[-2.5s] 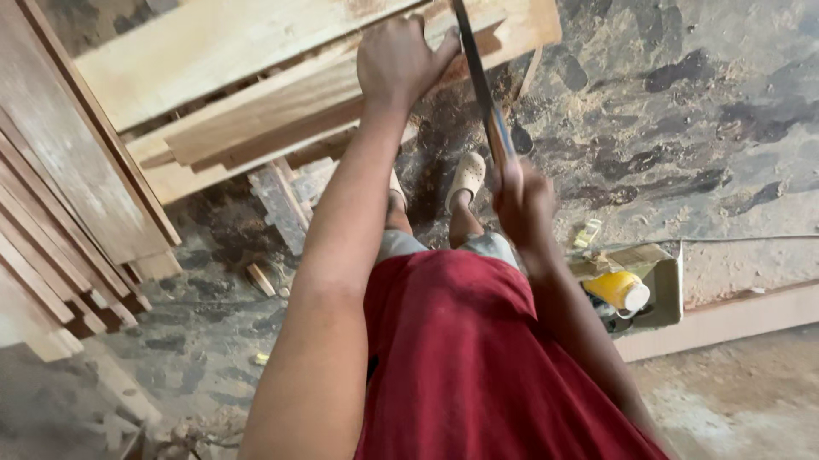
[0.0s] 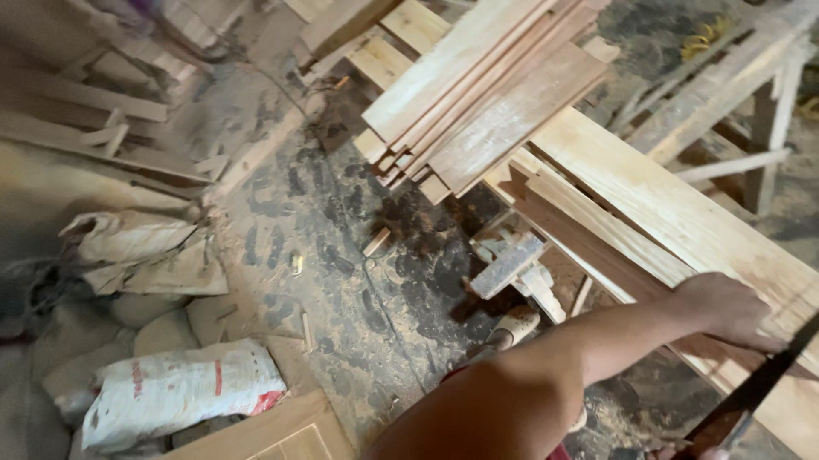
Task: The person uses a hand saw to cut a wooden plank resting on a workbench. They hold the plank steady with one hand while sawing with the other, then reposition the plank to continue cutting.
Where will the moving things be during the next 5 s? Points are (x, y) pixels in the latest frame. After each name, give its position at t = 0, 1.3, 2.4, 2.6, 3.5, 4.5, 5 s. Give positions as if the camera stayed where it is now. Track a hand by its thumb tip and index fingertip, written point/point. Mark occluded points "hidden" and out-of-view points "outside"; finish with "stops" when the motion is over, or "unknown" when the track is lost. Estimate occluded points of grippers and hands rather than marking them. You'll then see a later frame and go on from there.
hand saw with orange and black handle: (758, 386) outside outside outside outside outside outside
narrow wooden plank with tenon ends: (646, 256) (685, 326) (684, 308) (678, 305) (671, 302) (652, 290) (658, 292)
left hand: (780, 350)/(737, 324) (731, 430)/(792, 418) (752, 424)/(775, 389) (748, 420)/(783, 385) (736, 394)/(772, 380) (738, 402)/(754, 361) (749, 403)/(756, 360)
right hand: (663, 429)/(679, 425) outside outside outside outside outside outside

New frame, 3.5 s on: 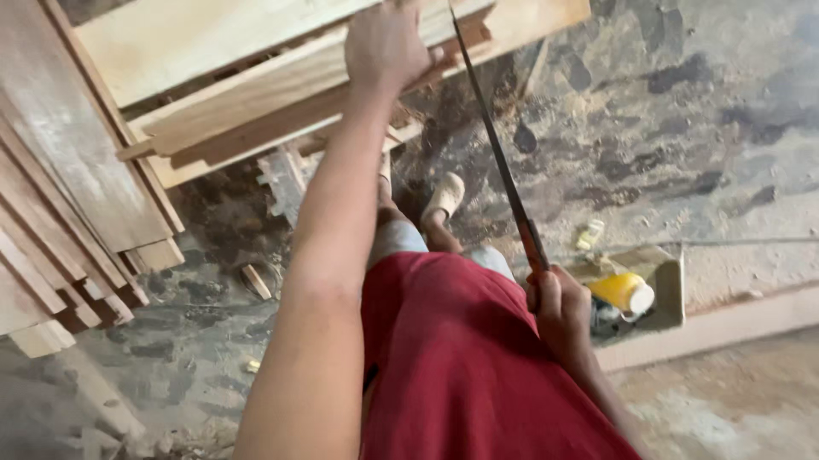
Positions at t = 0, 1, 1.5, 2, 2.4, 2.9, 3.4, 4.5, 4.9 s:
hand saw with orange and black handle: (503, 166) (494, 141) (476, 97) (472, 72) (477, 70) (495, 133) (490, 97) (476, 88) (470, 77)
narrow wooden plank with tenon ends: (314, 74) (299, 87) (301, 83) (301, 79) (319, 85) (312, 94) (307, 87) (302, 82) (314, 71)
left hand: (418, 46)/(408, 4) (426, 47)/(390, 10) (427, 39)/(388, 9) (404, 12)/outside (417, 29)/(406, 15) (429, 35)/outside (399, 21)/outside (408, 24)/(411, 9) (420, 37)/(420, 14)
right hand: (544, 257)/(526, 281) (529, 229)/(524, 234) (535, 176)/(517, 186) (524, 158)/(515, 192) (523, 161)/(514, 190) (540, 219)/(529, 233) (536, 205)/(536, 209) (521, 180)/(508, 205) (500, 178)/(486, 198)

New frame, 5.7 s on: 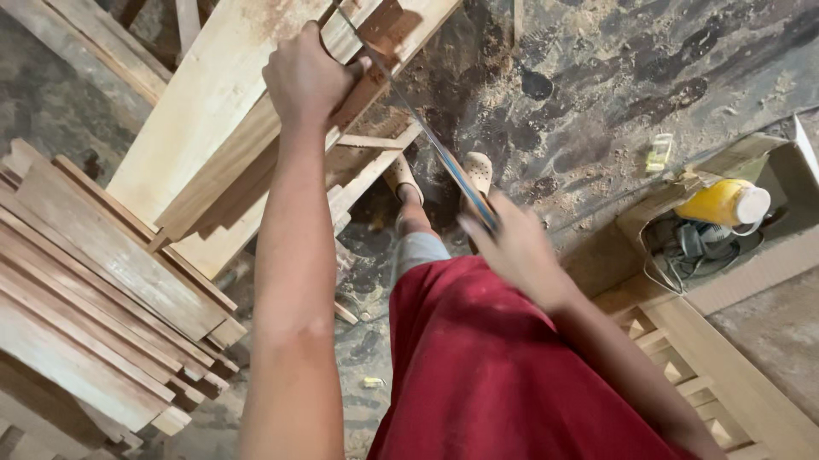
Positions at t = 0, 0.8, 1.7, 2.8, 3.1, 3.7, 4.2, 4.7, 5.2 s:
hand saw with orange and black handle: (416, 121) (379, 109) (419, 141) (363, 83) (403, 154) (389, 140) (412, 156) (406, 145) (463, 199)
narrow wooden plank with tenon ends: (260, 128) (243, 127) (238, 135) (204, 116) (212, 115) (213, 129) (212, 118) (209, 119) (215, 112)
left hand: (369, 63)/(320, 55) (331, 60)/(301, 33) (325, 59)/(301, 57) (317, 43)/(287, 45) (319, 53)/(279, 41) (324, 55)/(281, 55) (323, 54)/(282, 38) (318, 49)/(281, 42) (333, 51)/(288, 44)
right hand: (464, 219)/(480, 209) (429, 190)/(437, 195) (469, 236)/(472, 224) (410, 170)/(427, 162) (460, 265)/(470, 247) (444, 236)/(457, 232) (455, 243)/(465, 233) (448, 227)/(465, 227) (497, 286)/(512, 275)

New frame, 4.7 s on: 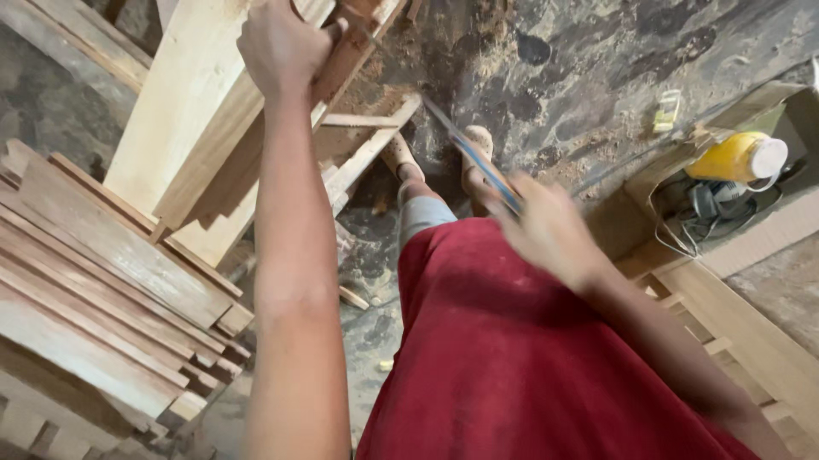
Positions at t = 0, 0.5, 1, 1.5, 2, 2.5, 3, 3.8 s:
hand saw with orange and black handle: (435, 112) (502, 164) (592, 95) (470, 85) (471, 85) (473, 87) (474, 92) (456, 88)
narrow wooden plank with tenon ends: (238, 112) (243, 104) (262, 103) (259, 99) (251, 83) (245, 92) (248, 93) (257, 104)
left hand: (336, 25)/(299, 23) (351, 24)/(305, 23) (357, 13)/outside (358, 26)/(316, 18) (339, 24)/(295, 4) (339, 29)/(300, 15) (340, 35)/(300, 20) (344, 39)/(305, 30)
right hand: (488, 196)/(506, 195) (547, 254)/(563, 241) (640, 217)/(629, 213) (552, 156)/(524, 174) (551, 153)/(535, 171) (560, 155)/(542, 175) (556, 165)/(538, 182) (535, 143)/(524, 164)

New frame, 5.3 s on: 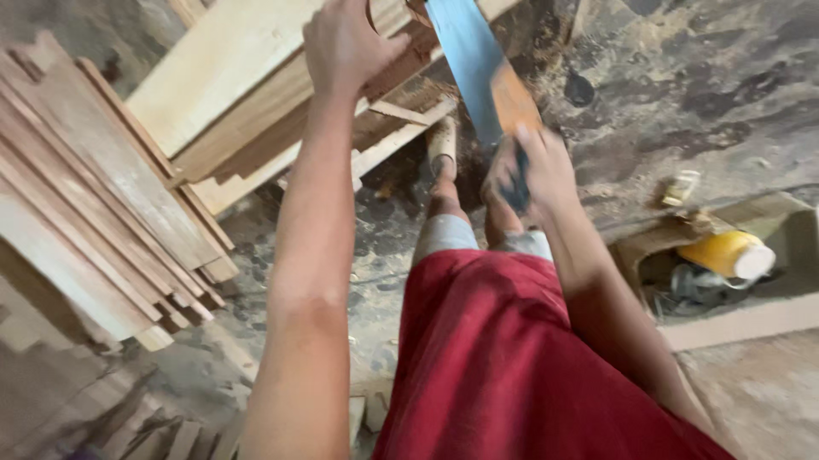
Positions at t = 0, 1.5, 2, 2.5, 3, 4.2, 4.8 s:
hand saw with orange and black handle: (473, 57) (494, 102) (484, 92) (482, 95) (486, 92) (484, 67) (480, 56)
narrow wooden plank with tenon ends: (288, 92) (299, 100) (296, 95) (298, 94) (298, 95) (314, 109) (303, 93)
left hand: (405, 37)/(373, 3) (405, 32)/(373, 7) (408, 44)/(378, 3) (403, 41)/(378, 21) (410, 38)/(378, 14) (417, 30)/outside (414, 28)/(382, 4)
right hand: (524, 134)/(517, 151) (552, 187)/(541, 189) (544, 181)/(538, 189) (544, 185)/(535, 191) (547, 180)/(539, 189) (530, 141)/(525, 150) (532, 139)/(530, 145)

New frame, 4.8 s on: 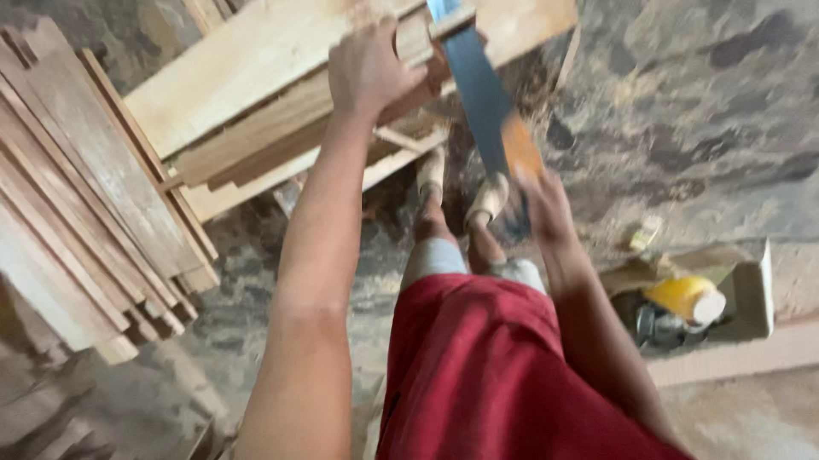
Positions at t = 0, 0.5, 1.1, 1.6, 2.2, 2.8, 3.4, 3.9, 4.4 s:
hand saw with orange and black handle: (481, 96) (476, 106) (493, 134) (482, 120) (463, 72) (472, 74) (485, 119) (485, 132) (480, 113)
left hand: (422, 63)/(395, 37) (419, 65)/(398, 45) (420, 70)/(392, 37) (414, 72)/(389, 52) (419, 69)/(391, 29) stops
right hand: (521, 174)/(518, 180) (516, 179)/(512, 179) (541, 216)/(537, 227) (529, 206)/(523, 211) (502, 141)/(503, 152) (508, 151)/(508, 167) (534, 199)/(525, 197) (528, 207)/(522, 205) (529, 199)/(524, 207)

